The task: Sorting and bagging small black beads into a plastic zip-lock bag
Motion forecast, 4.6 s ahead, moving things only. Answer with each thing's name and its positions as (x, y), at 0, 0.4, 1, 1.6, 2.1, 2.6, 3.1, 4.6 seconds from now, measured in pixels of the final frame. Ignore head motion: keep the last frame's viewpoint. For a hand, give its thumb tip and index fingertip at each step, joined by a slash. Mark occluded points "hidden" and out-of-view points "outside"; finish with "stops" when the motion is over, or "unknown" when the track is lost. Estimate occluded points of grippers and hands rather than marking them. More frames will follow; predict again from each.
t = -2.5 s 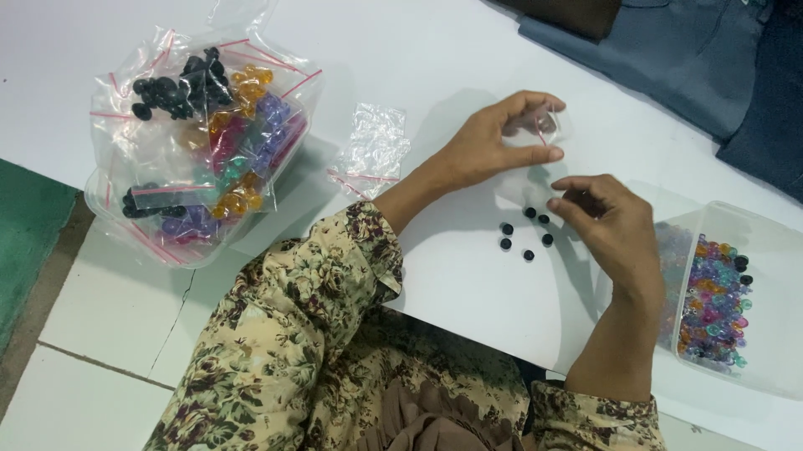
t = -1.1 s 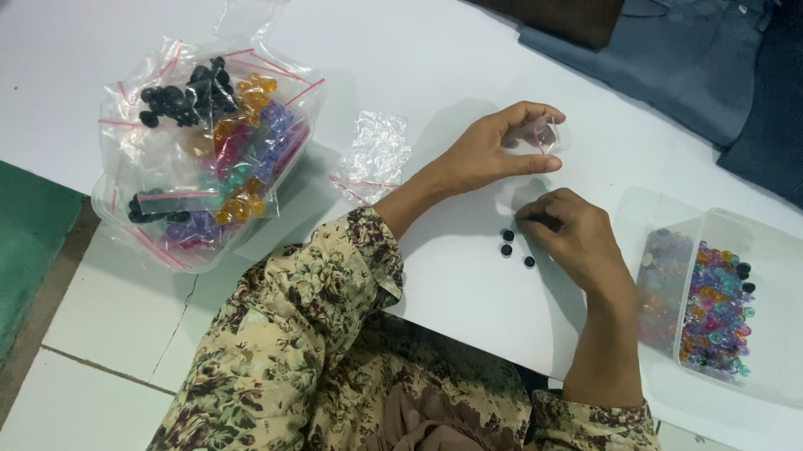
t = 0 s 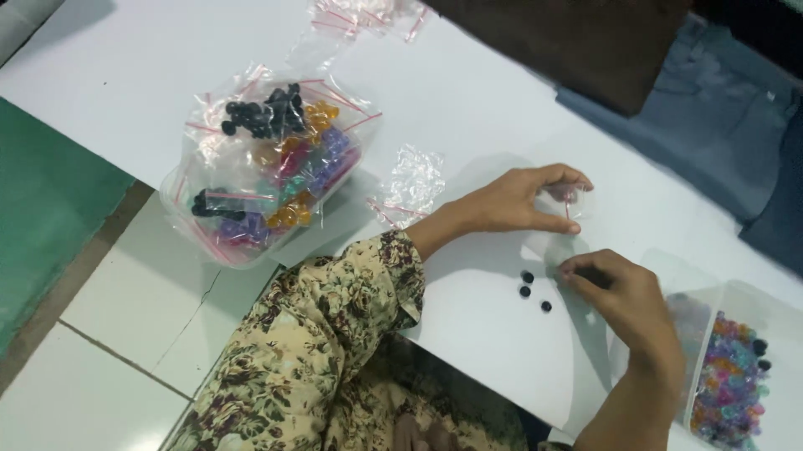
small clear zip-lock bag: (561, 213) (572, 235) (564, 184) (563, 209) (564, 230) (558, 191) (559, 215) (555, 215)
small black bead: (524, 292) (524, 292) (524, 292) (524, 292) (524, 292) (511, 297) (556, 283) hidden
small black bead: (546, 306) (546, 306) (546, 306) (546, 306) (546, 306) (529, 305) hidden hidden
left hand: (575, 233)/(588, 190) (582, 256)/(598, 209) (586, 207)/(589, 156) (582, 233)/(591, 184) (576, 251)/(594, 206) (581, 215)/(586, 168) (579, 235)/(591, 185) (581, 186)/(610, 202)
right hand: (569, 278)/(562, 270) (602, 224)/(609, 216) (555, 259)/(572, 239) (545, 258)/(547, 257) (617, 231)/(620, 225) (501, 307)/(493, 294) (555, 269)/(556, 260) (615, 238)/(626, 220)

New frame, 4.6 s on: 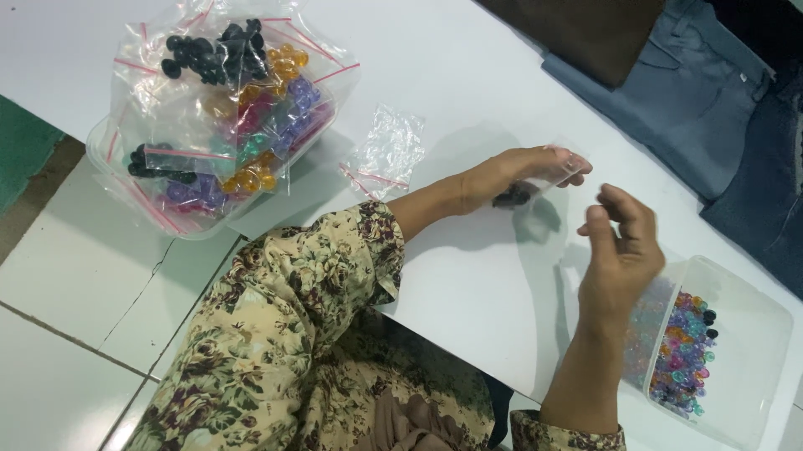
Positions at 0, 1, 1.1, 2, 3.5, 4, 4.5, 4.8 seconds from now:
small clear zip-lock bag: (537, 183) (590, 194) (597, 196) (596, 194) (593, 196) (591, 204) (594, 207) (589, 201)
left hand: (567, 152)/(592, 170) (571, 206)/(570, 191) (571, 215)/(569, 201) (564, 226)/(556, 215) (574, 202)/(565, 201) (573, 208)/(563, 210) (572, 211)/(560, 210) (575, 209)/(569, 203)
right hand: (596, 207)/(607, 189) (567, 202)/(574, 204) (580, 200)/(580, 204) (574, 201)/(573, 210) (585, 197)/(587, 193) (576, 197)/(581, 194) (590, 198)/(592, 196) (597, 198)/(591, 197)

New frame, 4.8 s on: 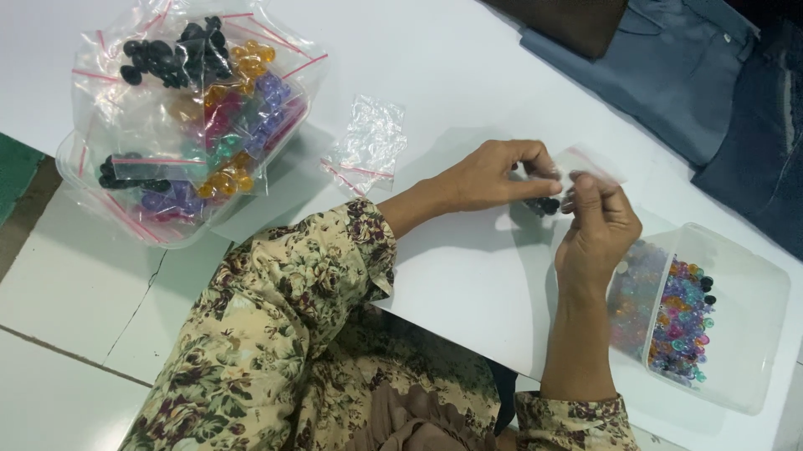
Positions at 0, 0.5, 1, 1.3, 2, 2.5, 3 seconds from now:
small clear zip-lock bag: (573, 179) (556, 184) (554, 192) (548, 185) (541, 183) (473, 203) (174, 130)
left hand: (560, 188)/(553, 182) (560, 174)/(559, 164) (563, 177)/(559, 174) (561, 174)/(563, 172) (561, 147)/(568, 139) (484, 187)/(479, 180) (52, 88)/(74, 77)
right hand: (583, 175)/(576, 174) (575, 176)/(570, 183) (587, 178)/(579, 182) (533, 183)/(537, 187) (546, 182)/(543, 194) (490, 200)/(488, 196) (220, 118)/(233, 118)

